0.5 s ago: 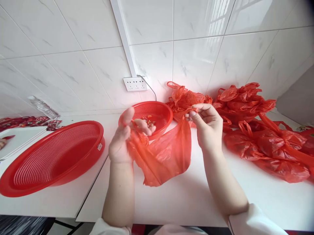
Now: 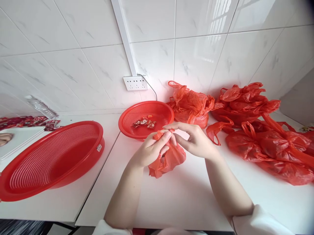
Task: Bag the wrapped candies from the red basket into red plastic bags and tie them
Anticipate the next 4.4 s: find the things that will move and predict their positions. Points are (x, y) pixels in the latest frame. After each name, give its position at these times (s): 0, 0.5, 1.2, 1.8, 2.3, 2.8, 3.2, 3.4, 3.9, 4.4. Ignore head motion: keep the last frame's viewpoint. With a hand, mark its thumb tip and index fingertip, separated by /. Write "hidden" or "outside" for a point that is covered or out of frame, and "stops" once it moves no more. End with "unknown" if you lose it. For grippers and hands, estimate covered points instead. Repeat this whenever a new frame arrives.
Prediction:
red plastic bag: (167, 157) (158, 156) (165, 147) (169, 148) (168, 142) (178, 139) (176, 142) (173, 142) (238, 142) outside
left hand: (172, 133)/(174, 147) (164, 127)/(172, 141) (159, 145)/(172, 129) (157, 130)/(162, 129) (151, 134)/(141, 143) (150, 139)/(139, 146) (153, 138)/(145, 144) (152, 138)/(147, 143) (142, 135)/(140, 135) (145, 137)/(143, 139)
right hand: (174, 135)/(163, 128) (176, 129)/(172, 124) (174, 132)/(172, 135) (175, 126)/(173, 128) (205, 103)/(199, 119) (211, 111)/(220, 124) (178, 130)/(183, 127) (173, 151)/(171, 143) unknown

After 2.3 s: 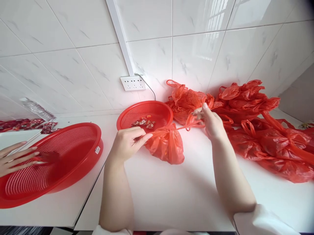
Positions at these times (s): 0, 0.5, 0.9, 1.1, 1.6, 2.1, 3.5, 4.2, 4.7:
red plastic bag: (167, 144) (177, 141) (175, 143) (172, 143) (240, 142) outside outside stops
red plastic bag: (217, 128) (217, 128) (217, 128) (217, 128) (217, 128) (217, 128) (163, 138) (158, 150) (172, 148)
left hand: (150, 135)/(139, 145) (149, 141)/(138, 148) (152, 139)/(144, 146) (151, 139)/(146, 144) (141, 136)/(138, 136) (144, 139)/(142, 140) (145, 116)/(148, 120) (154, 122)/(150, 134) (174, 176)/(187, 187)
right hand: (204, 103)/(199, 119) (210, 110)/(220, 123) (177, 130)/(182, 127) (173, 152)/(170, 143) unknown

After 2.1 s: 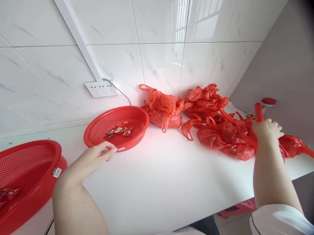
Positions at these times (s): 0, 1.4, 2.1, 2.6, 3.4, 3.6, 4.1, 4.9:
red plastic bag: (190, 127) (138, 146) (133, 159) (150, 154) (150, 161) (150, 162) (150, 168) (145, 172)
left hand: (115, 151)/(114, 152) (112, 127)/(118, 130) (122, 132)/(119, 146) (139, 186)/(151, 194) (140, 166)/(137, 160) (137, 177)/(142, 163) (142, 182)/(150, 172) (133, 188)/(140, 162)
right hand: (249, 111)/(246, 106) (162, 126)/(164, 131) (149, 162)/(146, 164) (157, 165)/(155, 158) unknown

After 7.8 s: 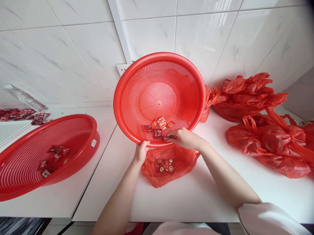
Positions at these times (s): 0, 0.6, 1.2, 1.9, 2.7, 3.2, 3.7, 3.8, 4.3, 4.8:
red perforated plastic basket: (159, 100) (169, 98) (164, 96) (157, 94) (152, 92) (158, 96) (176, 99) (171, 98) (149, 95) (154, 86)
bunch of wrapped candies: (159, 128) (161, 129) (160, 137) (165, 162) stops
left hand: (149, 141)/(151, 138) (153, 144)/(156, 140) (152, 143)/(155, 140) (150, 141)/(156, 138) (148, 140)/(151, 135) (150, 141)/(154, 137) (156, 144)/(158, 144) (154, 143)/(157, 141) (145, 138)/(151, 135) (120, 131)/(119, 125)
right hand: (170, 140)/(166, 142) (164, 138)/(163, 125) (171, 144)/(161, 141) (164, 143)/(165, 142) (166, 142)/(166, 142) (168, 140)/(168, 143) (161, 145)/(155, 129) (161, 147)/(153, 135) (170, 134)/(164, 135) (182, 121)/(188, 113)

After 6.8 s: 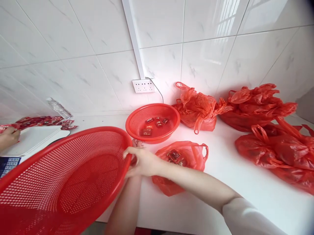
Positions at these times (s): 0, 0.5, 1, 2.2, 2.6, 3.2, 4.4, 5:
red perforated plastic basket: (69, 183) (75, 155) (79, 151) stops
red plastic bag: (180, 164) (180, 164) (180, 164) (176, 162) (176, 158) (173, 153) (176, 154) (181, 148)
right hand: (122, 178)/(125, 161) (103, 165)/(106, 148) (161, 154)/(155, 142) (191, 143)/(184, 138) (189, 132)/(185, 128) (196, 146)/(192, 148) (197, 117)/(190, 118) (223, 109)/(213, 117)

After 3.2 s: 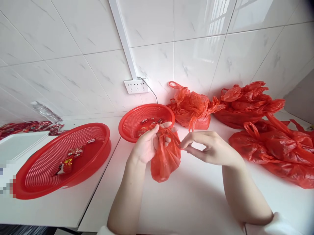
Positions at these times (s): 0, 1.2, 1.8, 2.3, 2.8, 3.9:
red plastic bag: (165, 157) (170, 157) (175, 150) (182, 153) (225, 132) outside
left hand: (161, 125)/(170, 127) (158, 138)/(156, 144) (135, 144)/(127, 144) (155, 144)/(150, 146) (151, 139)/(147, 142) unknown
right hand: (188, 148)/(184, 151) (189, 117)/(182, 119) (215, 108)/(206, 116) (181, 139)/(183, 130) (232, 122)/(229, 113) (201, 111)/(198, 107)

